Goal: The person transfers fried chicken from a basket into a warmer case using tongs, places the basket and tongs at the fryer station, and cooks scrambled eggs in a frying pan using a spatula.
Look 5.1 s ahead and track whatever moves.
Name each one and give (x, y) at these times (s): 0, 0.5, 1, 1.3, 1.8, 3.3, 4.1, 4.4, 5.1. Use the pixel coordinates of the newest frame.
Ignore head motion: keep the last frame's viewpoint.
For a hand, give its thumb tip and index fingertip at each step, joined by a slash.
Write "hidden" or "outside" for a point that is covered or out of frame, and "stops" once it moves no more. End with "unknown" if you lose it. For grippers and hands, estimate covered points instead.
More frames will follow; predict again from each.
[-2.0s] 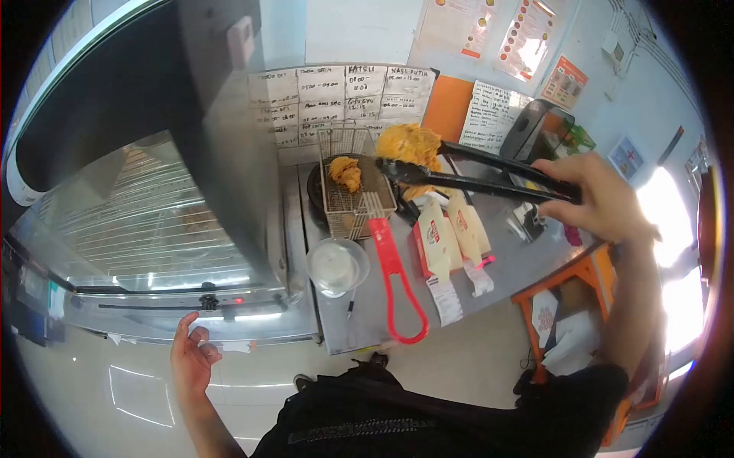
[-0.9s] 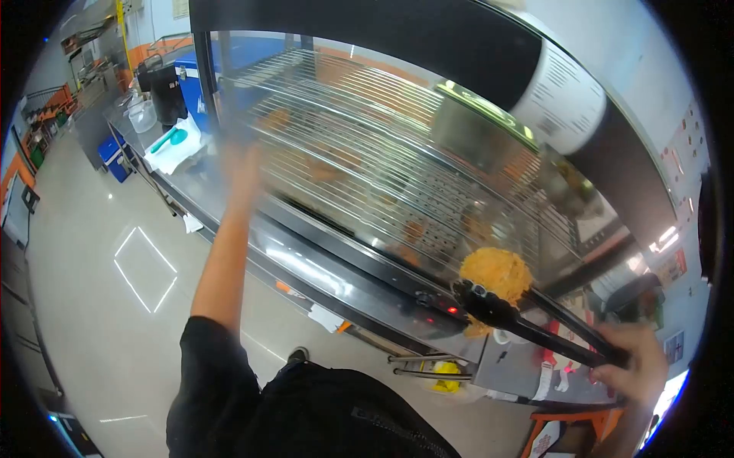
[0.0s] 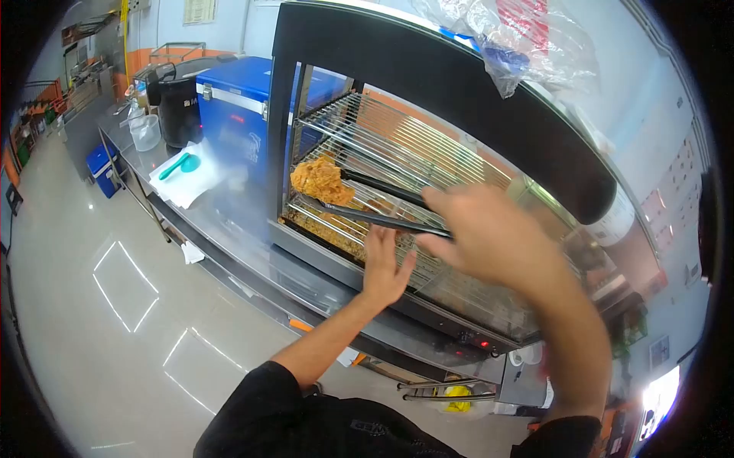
black tongs: (384, 204) (388, 139) (388, 126) (441, 189) (617, 368) (582, 283) (642, 334) (630, 375) (522, 286)
round fried chicken piece: (320, 182) (345, 112) (365, 108) (373, 115) stops
large fried chicken piece: hidden hidden hidden hidden hidden (577, 282) (655, 315) (652, 332) (458, 194)
sliding glass warmer door: (464, 246) (488, 252) (487, 242) (492, 221) (493, 226) hidden hidden (553, 254) (417, 176)
left hand: (410, 254)/(395, 225) (440, 275)/(425, 238) (439, 277)/(432, 249) (431, 273)/(426, 241) (354, 214)/(365, 203) (325, 419)/(306, 413) (435, 385)/(423, 387) (426, 381)/(420, 378) (333, 182)/(314, 152)
right hand: (434, 241)/(440, 204) (427, 184)/(435, 151) (407, 168)/(411, 151) (473, 265)/(501, 208) (616, 419)/(631, 395) (589, 288)/(588, 287) (654, 357)/(656, 342) (642, 409)/(648, 394) (605, 349)/(609, 322)

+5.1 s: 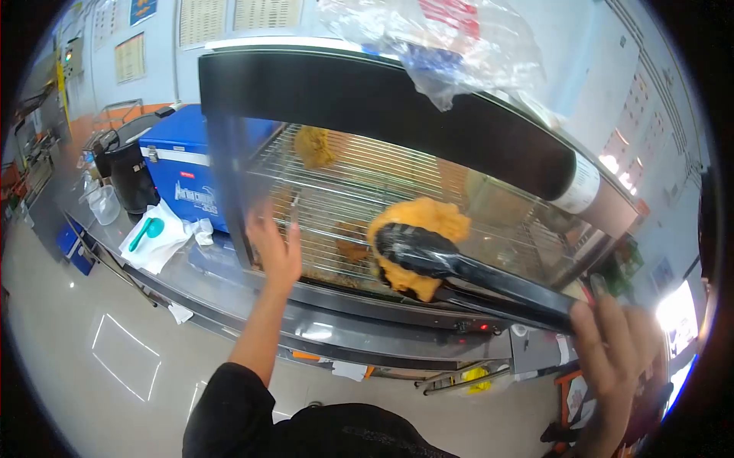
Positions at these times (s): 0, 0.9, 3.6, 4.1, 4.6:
black tongs: (499, 292) (280, 145) hidden hidden (556, 257)
large fried chicken piece: (413, 245) (269, 135) hidden hidden hidden
sliding glass warmer door: (373, 206) (420, 235) hidden hidden hidden
left hand: (294, 225)/(268, 200) (368, 277)/(354, 240) unknown
right hand: (595, 326)/(592, 307) (317, 166)/(311, 142) unknown

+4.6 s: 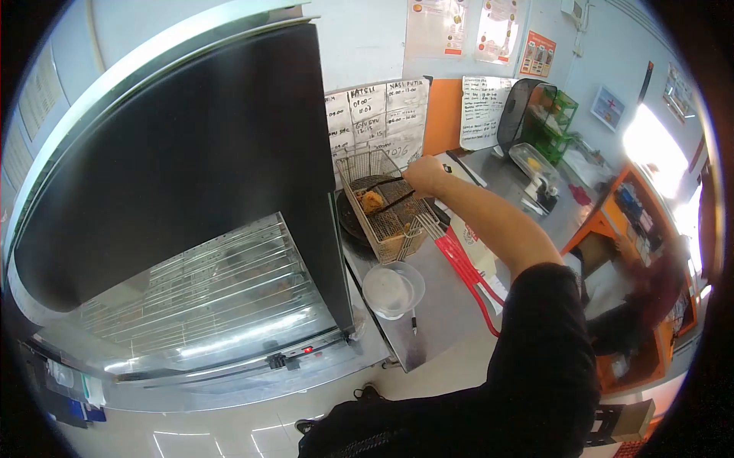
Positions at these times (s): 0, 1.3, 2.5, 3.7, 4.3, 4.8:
black tongs: (392, 190) outside hidden hidden hidden (488, 186)
small fried chicken piece: (372, 200) (353, 398) (55, 352) (67, 299) stops
sliding glass warmer door: hidden (86, 358) (88, 352) (113, 351) (88, 353) hidden
left hand: (251, 456)/outside (256, 419)/(257, 411) (106, 385)/(84, 369) (125, 393)/(99, 367) (98, 369)/(78, 362) (153, 395)/(138, 397)
right hand: (420, 194)/(417, 182) outside unknown

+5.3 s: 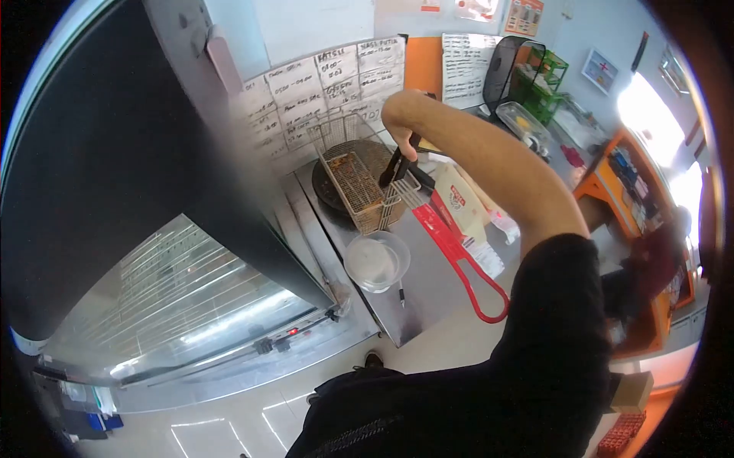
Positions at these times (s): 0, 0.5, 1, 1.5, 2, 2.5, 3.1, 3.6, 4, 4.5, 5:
black tongs: (399, 160) (382, 171) (412, 142) (490, 432) outside hidden (50, 377) (49, 375) hidden hidden outside
triangular fried chicken piece: hidden (364, 193) (361, 145) (288, 390) (135, 437) (72, 393) (57, 334) stops
sliding glass warmer door: hidden hidden hidden (104, 332) (89, 345) (115, 311) (139, 301) (141, 301) (148, 298) (126, 304) (115, 304)
left hand: (240, 451)/outside (264, 457)/outside (220, 437)/(209, 447) (89, 378)/(79, 382) (84, 378)/(72, 381) (115, 389)/(93, 375) (126, 393)/(101, 373) (127, 399)/(104, 378) (131, 400)/(107, 379) (113, 391)/(91, 378) (86, 370)/(73, 369)
right hand: (419, 161)/(415, 138) (411, 156)/(399, 142) (474, 142)/(459, 123) outside unknown

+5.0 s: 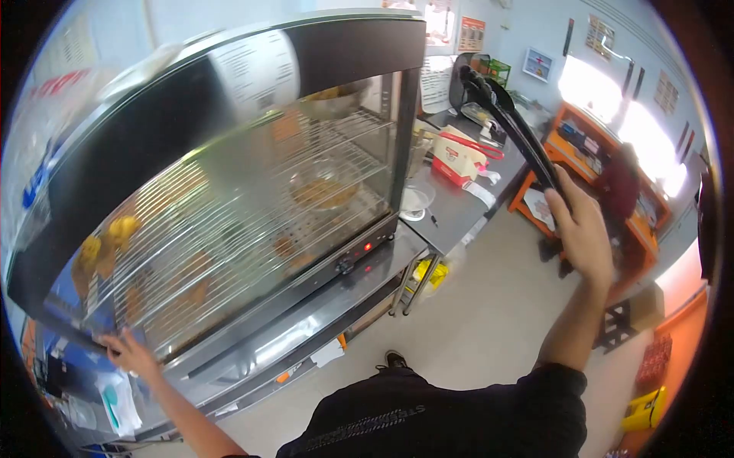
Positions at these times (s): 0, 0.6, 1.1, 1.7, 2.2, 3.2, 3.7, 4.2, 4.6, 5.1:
black tongs: (516, 132) (482, 126) (462, 129) (463, 113) (530, 118) outside outside hidden hidden hidden
wire fry basket with red handle: (420, 149) (420, 149) (406, 137) (412, 138) (453, 153) outside outside hidden hidden hidden
sliding glass warmer door: (178, 252) (165, 264) (165, 264) (165, 264) (165, 264) (165, 264) (165, 264) hidden hidden hidden
left hand: (124, 330)/(101, 333) (223, 379)/(200, 385) (315, 427)/(300, 432) (345, 447)/(333, 450) (346, 452)/(333, 455) outside unknown
right hand: (549, 194)/(556, 167) (490, 132)/(486, 149) (464, 140)/(458, 144) (463, 128)/(456, 130) (530, 156)/(518, 152) outside outside unknown

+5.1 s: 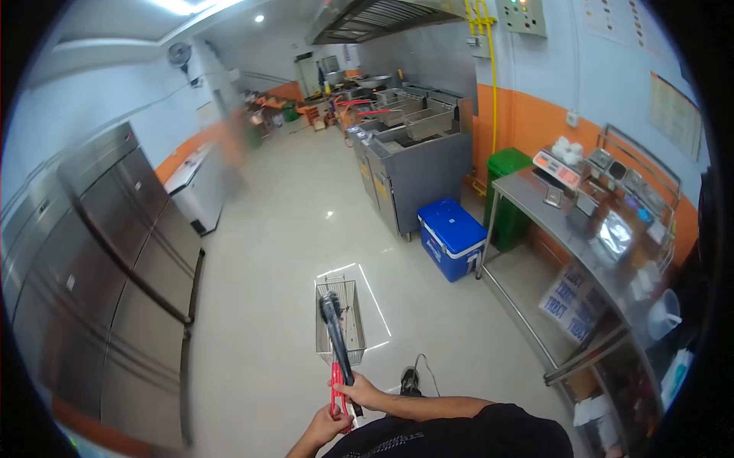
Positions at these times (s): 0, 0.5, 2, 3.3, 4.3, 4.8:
black tongs: (339, 343) (297, 229) (344, 101) (376, 98) (396, 107) (399, 110)
wire fry basket with red handle: (339, 321) (319, 206) (370, 102) (397, 106) stops
left hand: (352, 417)/(338, 414) (295, 276)/(286, 275) (326, 119)/(325, 118) (359, 109)/(361, 110) (323, 149)/(324, 151) (301, 186)/(300, 189)
right hand: (334, 384)/(332, 379) (295, 254)/(297, 251) (335, 110)/(338, 111) (370, 106)/(372, 107) (395, 105)/(398, 105) (399, 108)/(401, 110)

